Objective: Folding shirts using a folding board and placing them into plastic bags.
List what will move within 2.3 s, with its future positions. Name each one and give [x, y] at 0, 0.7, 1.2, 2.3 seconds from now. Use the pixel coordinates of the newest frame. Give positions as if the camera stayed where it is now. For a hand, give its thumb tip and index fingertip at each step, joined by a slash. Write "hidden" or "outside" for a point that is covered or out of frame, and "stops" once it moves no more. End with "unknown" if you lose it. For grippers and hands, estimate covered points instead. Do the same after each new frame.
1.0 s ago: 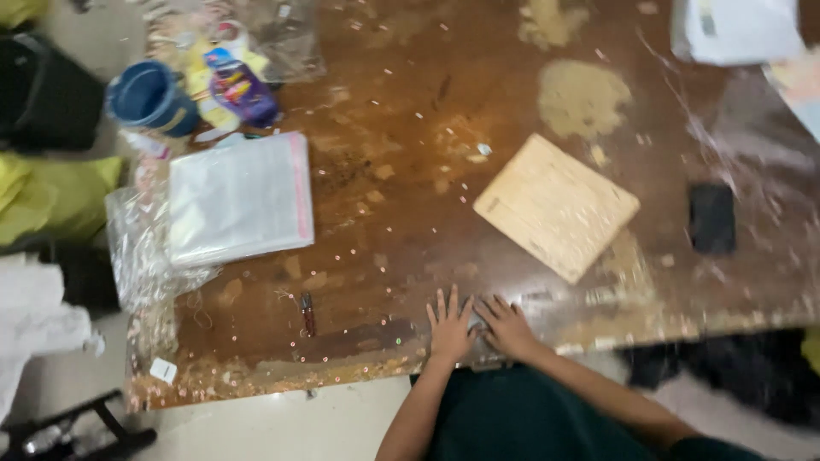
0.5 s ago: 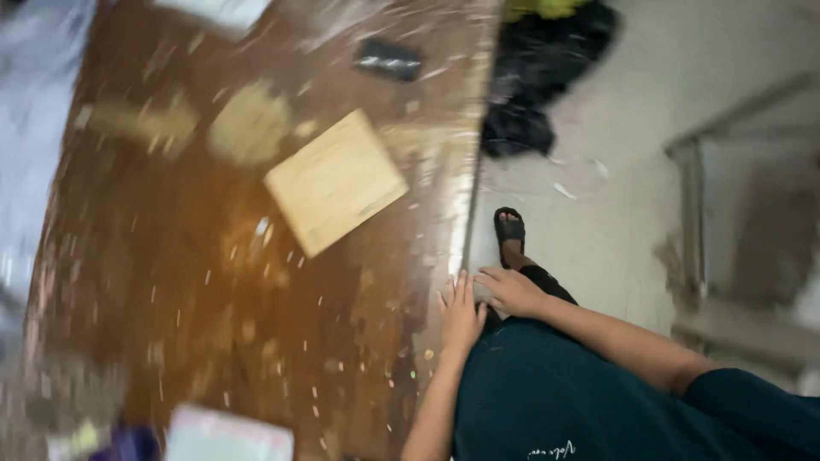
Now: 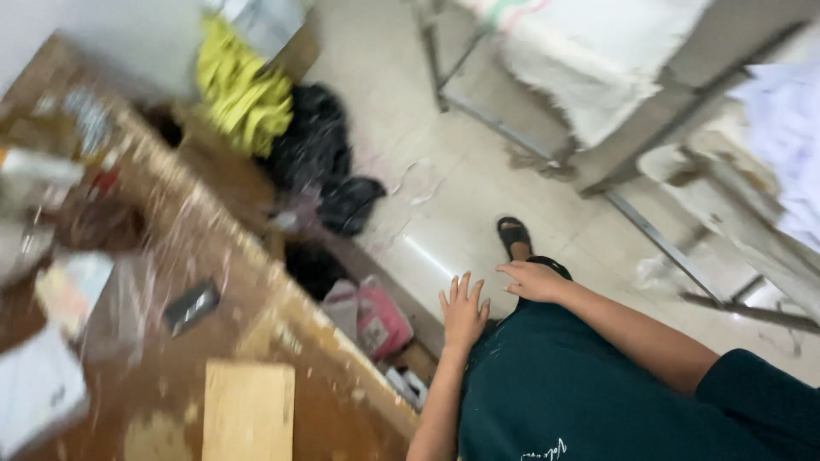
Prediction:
white shirt: [792, 143] [792, 143] [794, 173] [509, 220]
left hand: [488, 301]/[483, 280] [709, 249]/[726, 232] outside [440, 327]/[441, 320]
right hand: [504, 286]/[496, 269] [769, 297]/[787, 285] outside [608, 198]/[602, 188]

